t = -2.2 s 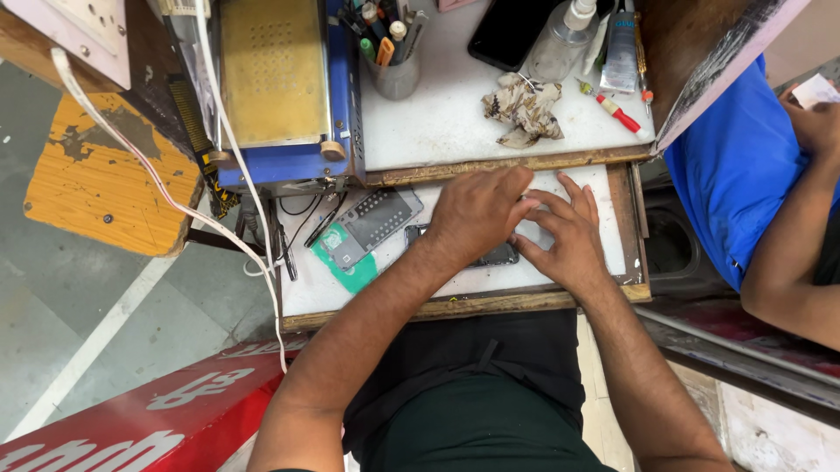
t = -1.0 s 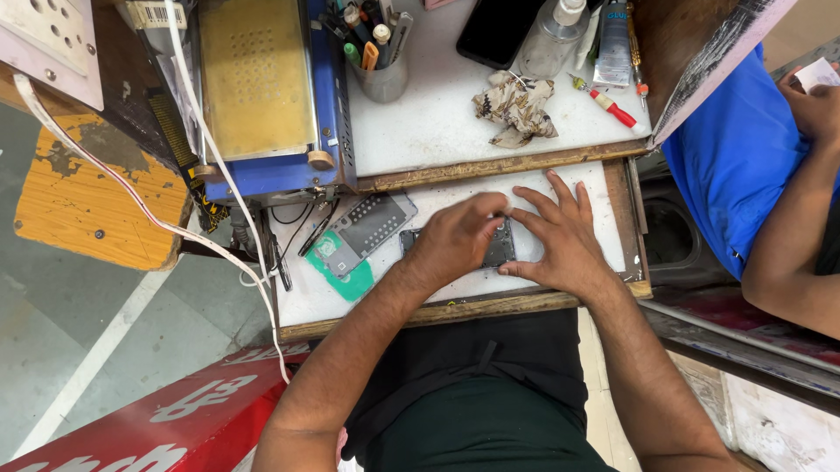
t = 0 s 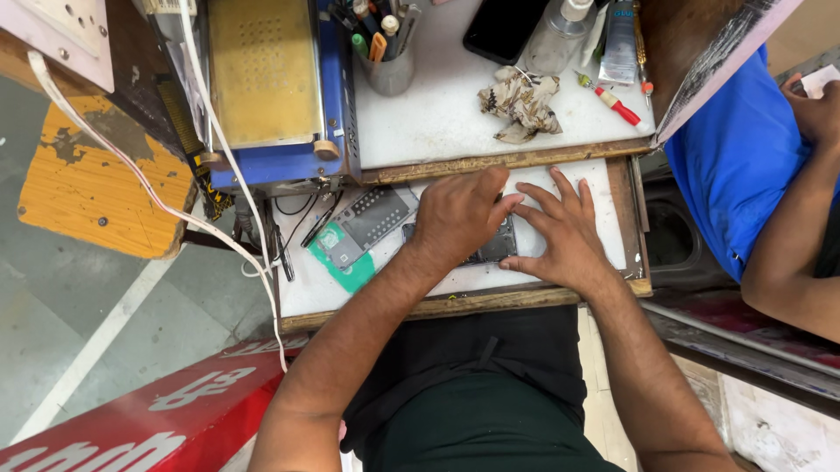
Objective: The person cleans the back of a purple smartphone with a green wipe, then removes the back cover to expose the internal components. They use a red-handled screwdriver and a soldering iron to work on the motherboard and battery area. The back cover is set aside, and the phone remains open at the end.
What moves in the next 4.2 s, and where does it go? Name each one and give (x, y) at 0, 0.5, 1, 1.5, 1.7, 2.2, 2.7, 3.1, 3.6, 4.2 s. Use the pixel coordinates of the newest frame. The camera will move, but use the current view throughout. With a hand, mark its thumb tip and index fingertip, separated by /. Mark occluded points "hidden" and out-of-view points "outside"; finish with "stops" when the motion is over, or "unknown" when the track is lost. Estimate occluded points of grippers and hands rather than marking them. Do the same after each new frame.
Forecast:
small dark screwdriver with a silver cap: (499, 199) (497, 202) (501, 203) (505, 203) (505, 204) (502, 197) (470, 177) (345, 213) (331, 215) (432, 222)
left hand: (516, 208)/(511, 174) (516, 209)/(506, 179) (516, 208)/(506, 180) (515, 211)/(504, 180) (514, 212)/(505, 181) (511, 210)/(499, 174) (482, 190)/(456, 148) (364, 218)/(350, 196) (343, 216)/(335, 205) (447, 230)/(420, 194)

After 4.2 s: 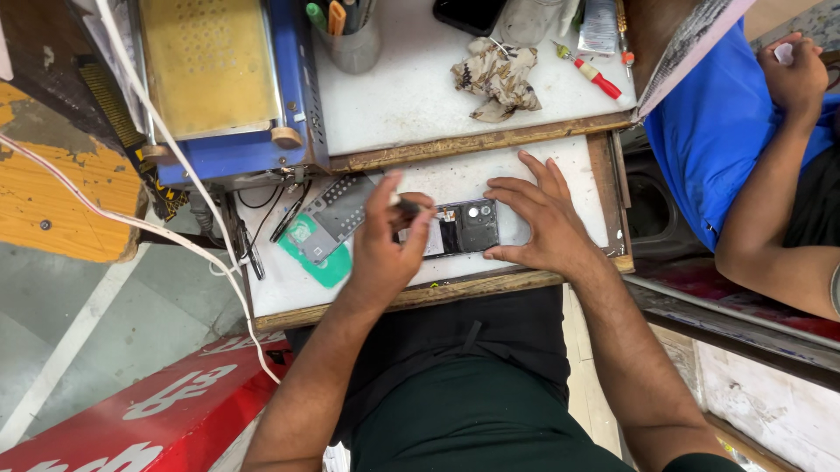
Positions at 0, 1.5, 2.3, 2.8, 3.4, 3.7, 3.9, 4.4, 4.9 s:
small dark screwdriver with a silver cap: (409, 208) (459, 194) (470, 193) (459, 187) (445, 180) (325, 213) (300, 252) (288, 246) (456, 227)
left hand: (425, 215)/(396, 179) (478, 199)/(466, 168) (486, 199)/(479, 168) (508, 201)/(512, 168) (467, 180)/(445, 150) (350, 217)/(321, 180) (318, 255)/(295, 217) (308, 248)/(269, 214) (471, 232)/(456, 202)

